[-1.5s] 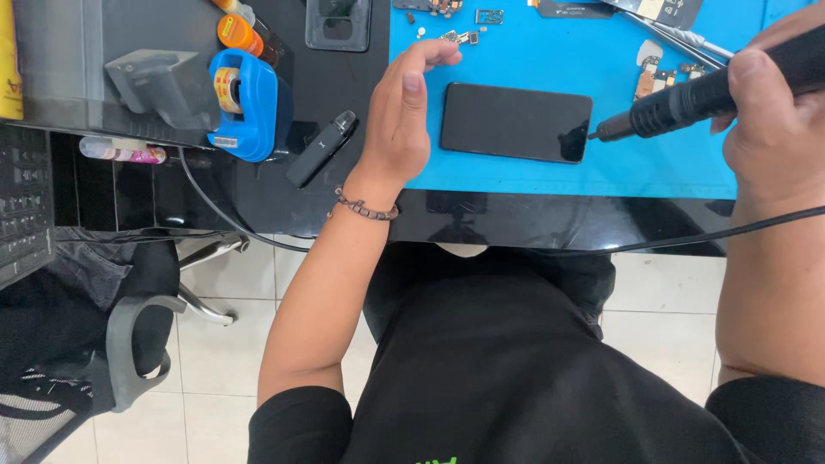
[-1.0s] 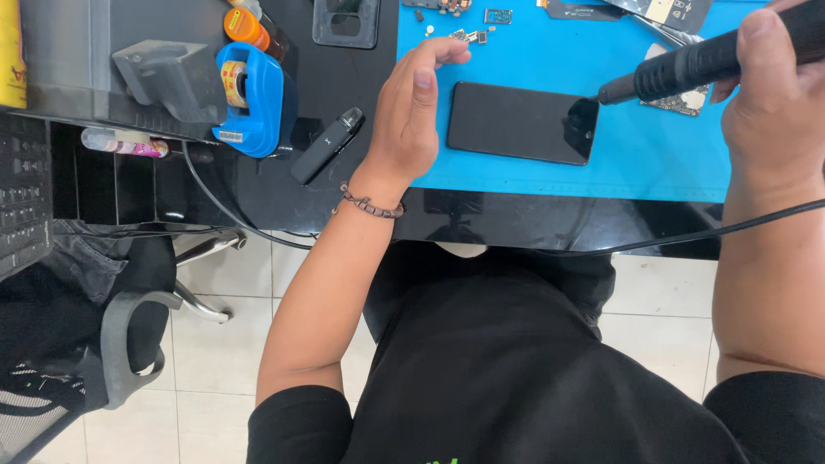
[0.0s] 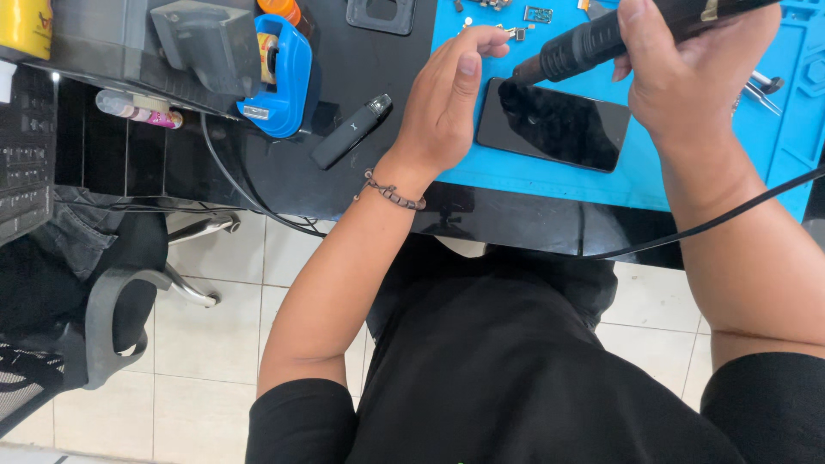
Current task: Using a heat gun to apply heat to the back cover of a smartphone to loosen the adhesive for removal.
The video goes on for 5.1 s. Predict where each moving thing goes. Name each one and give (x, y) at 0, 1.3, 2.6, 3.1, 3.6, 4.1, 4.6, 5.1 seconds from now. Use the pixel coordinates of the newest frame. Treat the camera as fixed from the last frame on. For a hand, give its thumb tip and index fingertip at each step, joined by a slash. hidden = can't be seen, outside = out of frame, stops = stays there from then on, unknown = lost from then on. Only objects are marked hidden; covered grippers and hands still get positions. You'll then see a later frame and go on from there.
black heat gun: (651, 21) (657, 83) (749, 140) (761, 152) (736, 134) (681, 105) (631, 85) (629, 81)
left hand: (468, 61)/(509, 42) (470, 66)/(512, 44) (480, 68)/(516, 55) (483, 71)/(518, 56) (482, 72)/(516, 56) (478, 71)/(514, 59) stops
right hand: outside/(653, 13) (599, 73)/(620, 79) (732, 113)/(742, 117) (765, 132)/(765, 125) (712, 107)/(718, 118) (638, 93)/(658, 93) (581, 75)/(598, 78) (580, 74)/(593, 74)

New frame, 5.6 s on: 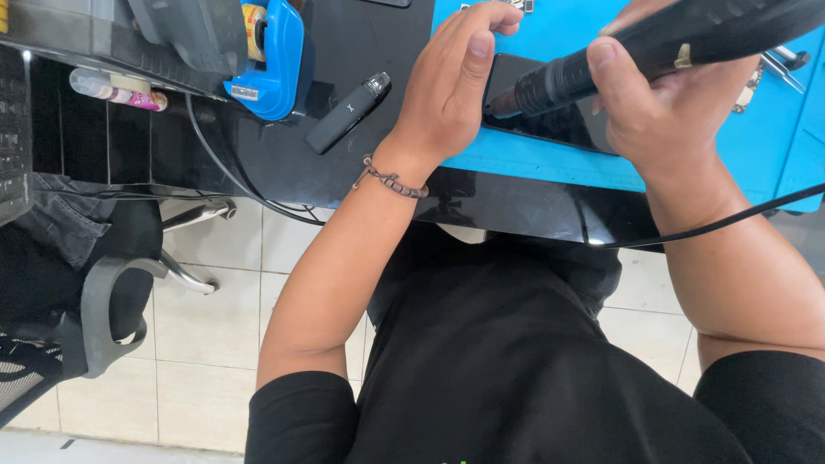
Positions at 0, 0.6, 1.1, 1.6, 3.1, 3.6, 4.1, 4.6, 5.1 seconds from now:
black heat gun: (651, 46) (659, 19) (639, 9) (666, 12) hidden hidden (779, 80) (784, 114) (775, 127)
left hand: (477, 44)/(521, 22) (475, 44)/(519, 10) (475, 42)/(514, 1) (478, 42)/(517, 0) (486, 43)/(523, 16) (487, 48)/(524, 17) (485, 47)/(525, 22) stops
right hand: (599, 34)/(611, 45) outside/(656, 9) outside/(664, 26) outside/(688, 43) unknown

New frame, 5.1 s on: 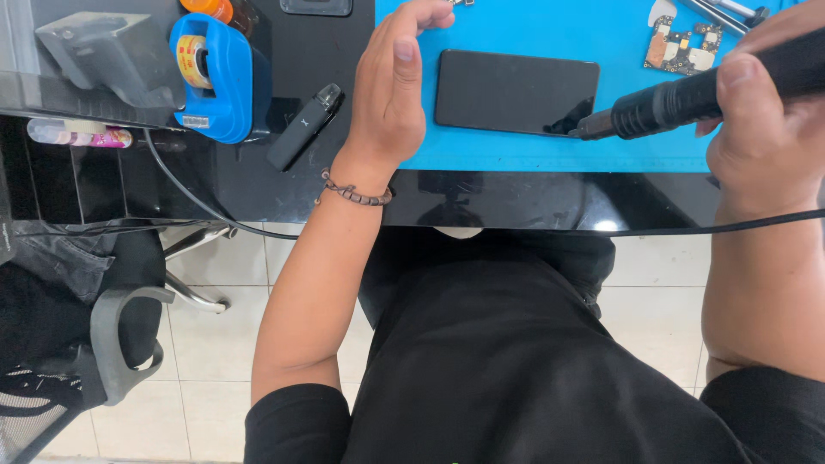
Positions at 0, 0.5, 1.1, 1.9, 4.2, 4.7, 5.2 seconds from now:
black heat gun: (728, 89) (689, 71) (630, 43) (579, 44) hidden outside (710, 4)
left hand: (402, 51)/(453, 18) (402, 48)/(457, 8) (394, 42)/(451, 3) (387, 47)/(440, 1) (393, 45)/outside stops
right hand: (734, 54)/(733, 59) (650, 42)/(668, 53) (543, 50)/(563, 51) (520, 38)/(543, 41) unknown

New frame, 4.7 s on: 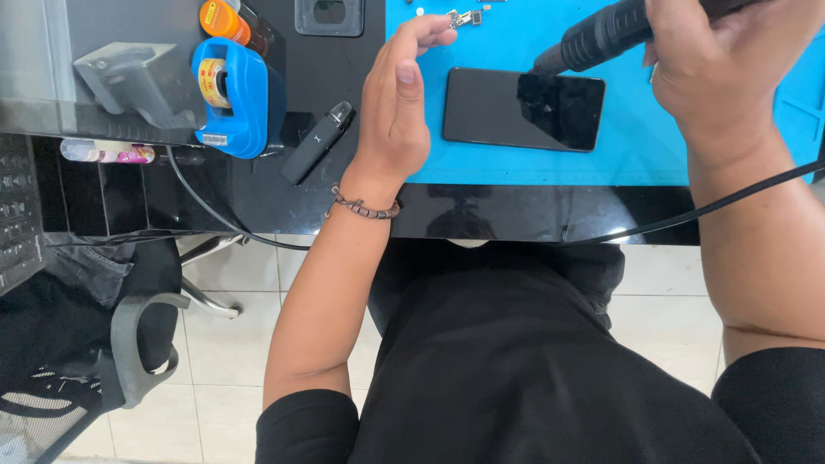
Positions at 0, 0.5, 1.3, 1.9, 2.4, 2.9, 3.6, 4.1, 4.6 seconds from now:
black heat gun: (651, 15) (712, 23) (656, 14) (603, 31) (557, 45) (598, 60) (684, 78) (720, 98) (738, 109)
right hand: outside/(678, 46) outside/(717, 3) outside/(672, 31) unknown

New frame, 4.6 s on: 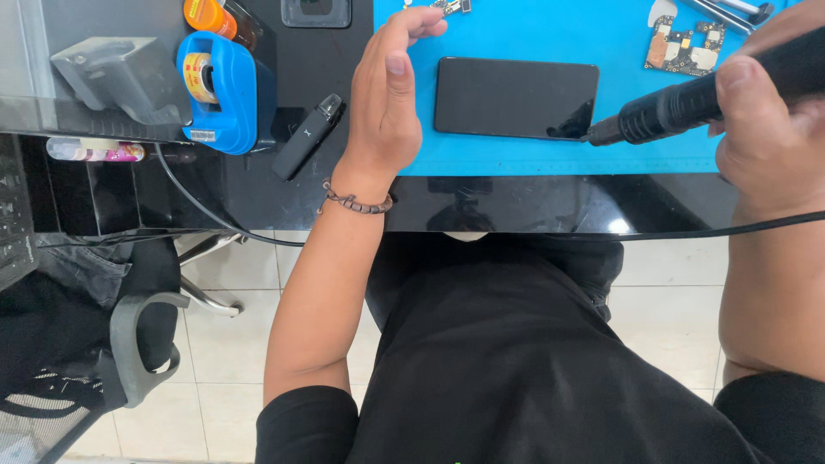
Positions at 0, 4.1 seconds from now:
black heat gun: (735, 90) (554, 20)
right hand: (731, 63)/(737, 58) (508, 12)/(531, 26)

